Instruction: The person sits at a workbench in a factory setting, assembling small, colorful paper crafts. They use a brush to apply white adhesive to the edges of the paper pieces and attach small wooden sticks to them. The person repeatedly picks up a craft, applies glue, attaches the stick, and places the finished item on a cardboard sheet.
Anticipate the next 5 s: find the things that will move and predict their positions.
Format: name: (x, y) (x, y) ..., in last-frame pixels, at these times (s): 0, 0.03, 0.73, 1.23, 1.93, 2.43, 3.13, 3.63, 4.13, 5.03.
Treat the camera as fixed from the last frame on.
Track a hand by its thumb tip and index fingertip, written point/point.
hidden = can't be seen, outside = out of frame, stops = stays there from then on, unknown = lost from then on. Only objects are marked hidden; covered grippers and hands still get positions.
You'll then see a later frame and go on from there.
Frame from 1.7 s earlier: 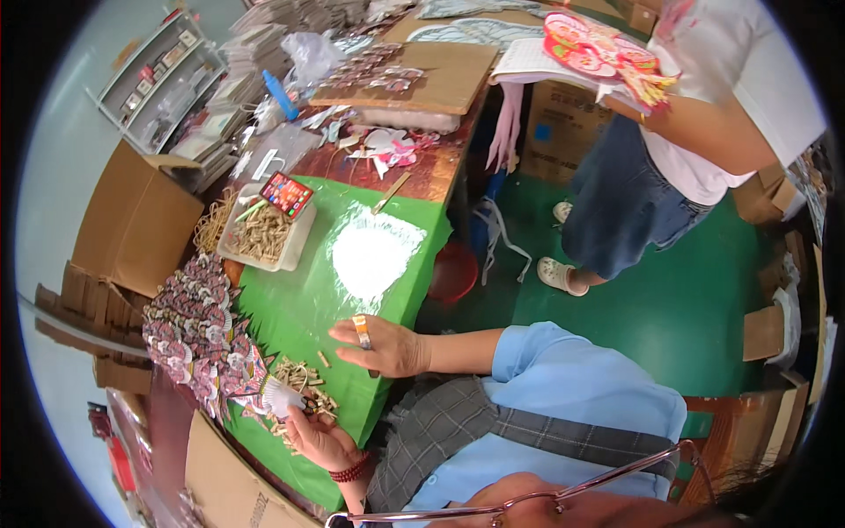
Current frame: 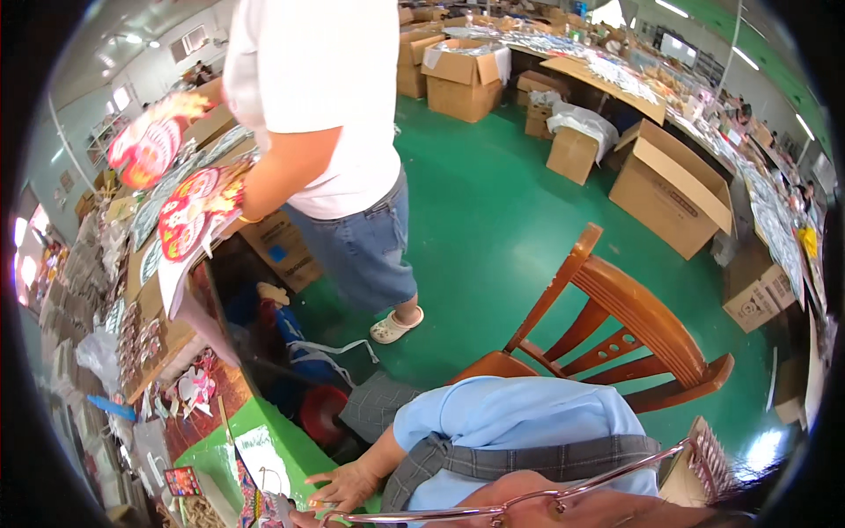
glue brush with orange bristles: hidden hidden hidden (400, 335) (405, 285) (540, 133) (357, 322) (305, 412) (303, 430) (301, 428)
colorful paper swallow kite: (261, 504) (261, 500) (270, 510) (262, 517) outside (258, 497) (262, 486) (260, 472) (271, 478) (289, 493)
left hand: (289, 505)/(302, 510) (289, 502)/(301, 508) (296, 497)/(299, 499) (297, 506)/(295, 505) outside (300, 510)/(313, 506) (283, 502)/(301, 501) (288, 489)/(303, 484) (313, 482)/(295, 472) (321, 494)/(310, 488)
right hand: (339, 509)/(328, 513) (339, 505)/(329, 509) (352, 510)/(339, 515) (382, 389)/(367, 372) (371, 317)/(373, 303) (518, 111)/(540, 116) (351, 347)/(339, 342) (299, 452)/(292, 431) (296, 463)/(296, 451) (296, 452)/(293, 445)

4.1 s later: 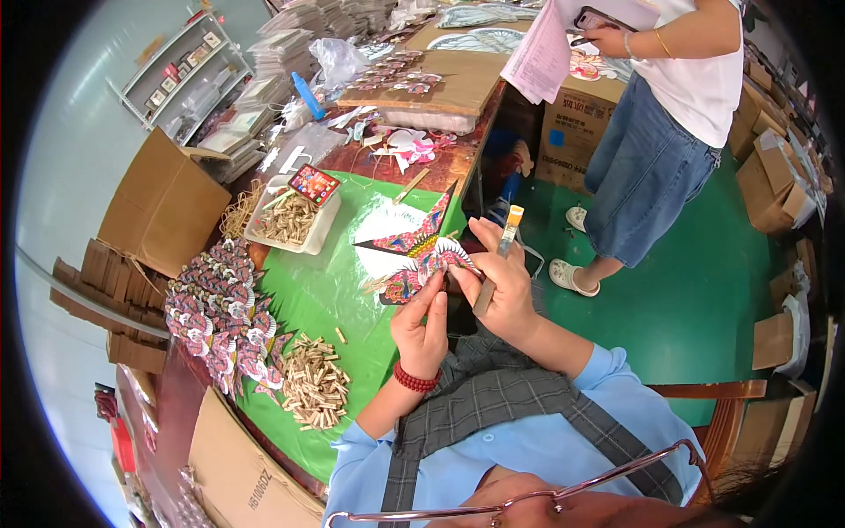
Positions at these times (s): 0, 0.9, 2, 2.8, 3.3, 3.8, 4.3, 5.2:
glue brush with orange bristles: (499, 259) (504, 255) (369, 336) (336, 313) (357, 315) (358, 348) (359, 345) (374, 313)
colorful paper swallow kite: (420, 257) (418, 281) (333, 384) (330, 421) (300, 401) (319, 406) (324, 403) (364, 376)
small wooden stick: (341, 335) (341, 335) (341, 335) (334, 330) (360, 349) (349, 388) (350, 383) (361, 345)
left hand: (441, 296)/(440, 275) (432, 309)/(435, 297) (361, 381)/(307, 366) (301, 418)/(289, 377) (334, 396)/(274, 399) (343, 397)/(283, 375) (344, 396)/(290, 368) (352, 387)/(345, 382)
right hand: (458, 270)/(472, 264) (474, 265)/(481, 258) (364, 367)/(359, 365) (344, 330)/(335, 329) (359, 354)/(349, 342) (355, 391)/(341, 385) (356, 381)/(345, 380) (363, 342)/(361, 338)

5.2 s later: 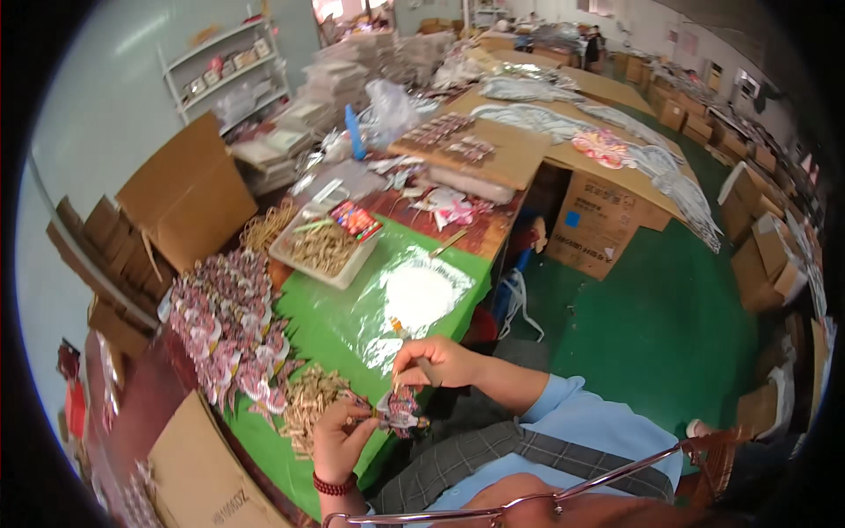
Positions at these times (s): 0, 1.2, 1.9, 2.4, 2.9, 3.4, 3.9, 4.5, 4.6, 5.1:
glue brush with orange bristles: (417, 354) (360, 465) (347, 327) (355, 294) (340, 306) (346, 304) (345, 310) (343, 317) stops
colorful paper swallow kite: (393, 413) (316, 391) (172, 493) (157, 477) (152, 479) (160, 448) stops
left hand: (375, 422)/(369, 417) (303, 424)/(304, 414) (174, 510)/(175, 508) (156, 492)/(158, 492) (154, 495)/(156, 494) (166, 463)/(165, 459) stops
right hand: (401, 379)/(399, 375) (413, 527)/(371, 514) (333, 337)/(337, 338) (348, 312)/(354, 313) (332, 321)/(340, 321) (338, 319)/(346, 321) (338, 325)/(344, 326) stops

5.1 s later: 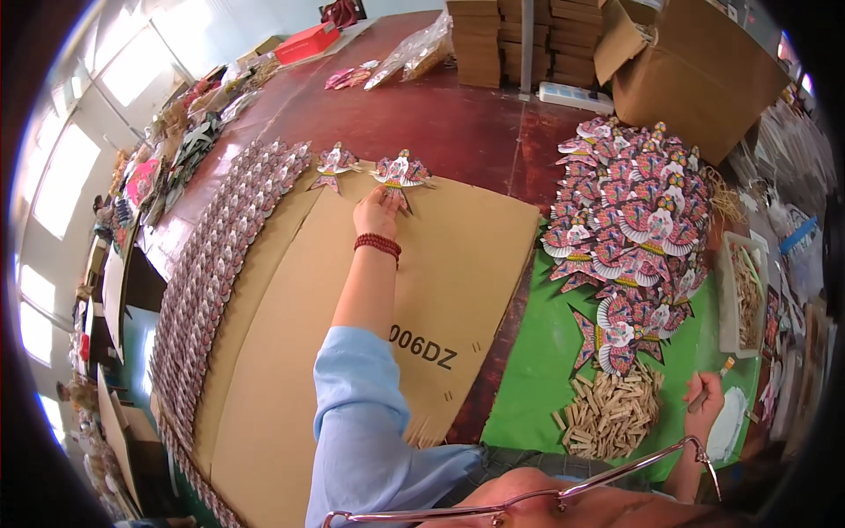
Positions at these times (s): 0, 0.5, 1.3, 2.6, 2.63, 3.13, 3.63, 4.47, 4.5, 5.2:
glue brush with orange bristles: (710, 385) (712, 388) (710, 384) (712, 369) (711, 368) hidden hidden (708, 364) stops
colorful paper swallow kite: (399, 174) (485, 198) (484, 200) (397, 207) (397, 207) (397, 207) (397, 207) (400, 200) (400, 200) (390, 207)
left hand: (379, 188)/(383, 185) (468, 218)/(470, 211) (465, 216)/(468, 212) (347, 209)/(345, 220) (343, 204)/(338, 210) (355, 184)/(339, 185) (356, 182)/(341, 180) (383, 210)/(387, 214) (381, 208)/(386, 212) (352, 184)/(339, 183)
right hand: (697, 376)/(695, 380) (698, 379)/(698, 382) (697, 374)/(695, 378) (698, 362)/(695, 367) (697, 361)/(695, 365) (697, 362)/(696, 367) (697, 363)/(695, 368) (688, 358)/(688, 363) (688, 358)/(688, 363) (695, 356)/(695, 360)

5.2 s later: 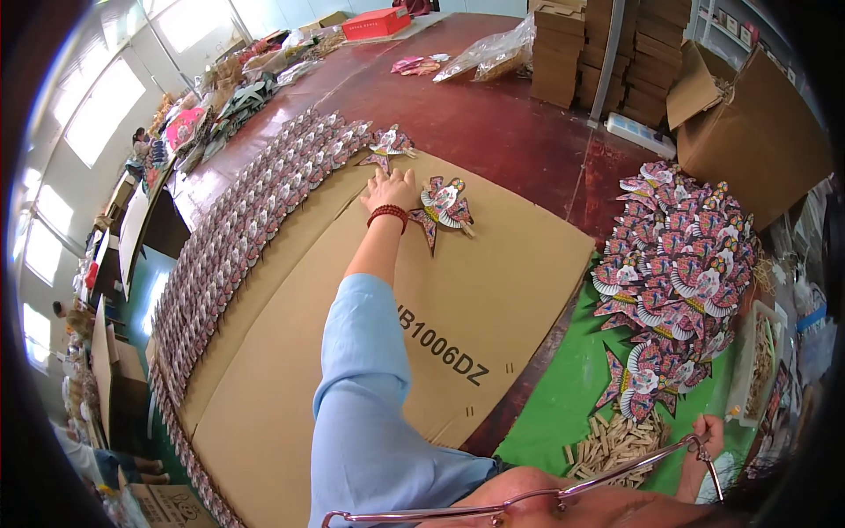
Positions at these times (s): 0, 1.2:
left hand: (409, 174)/(394, 169) (421, 215)/(427, 221)

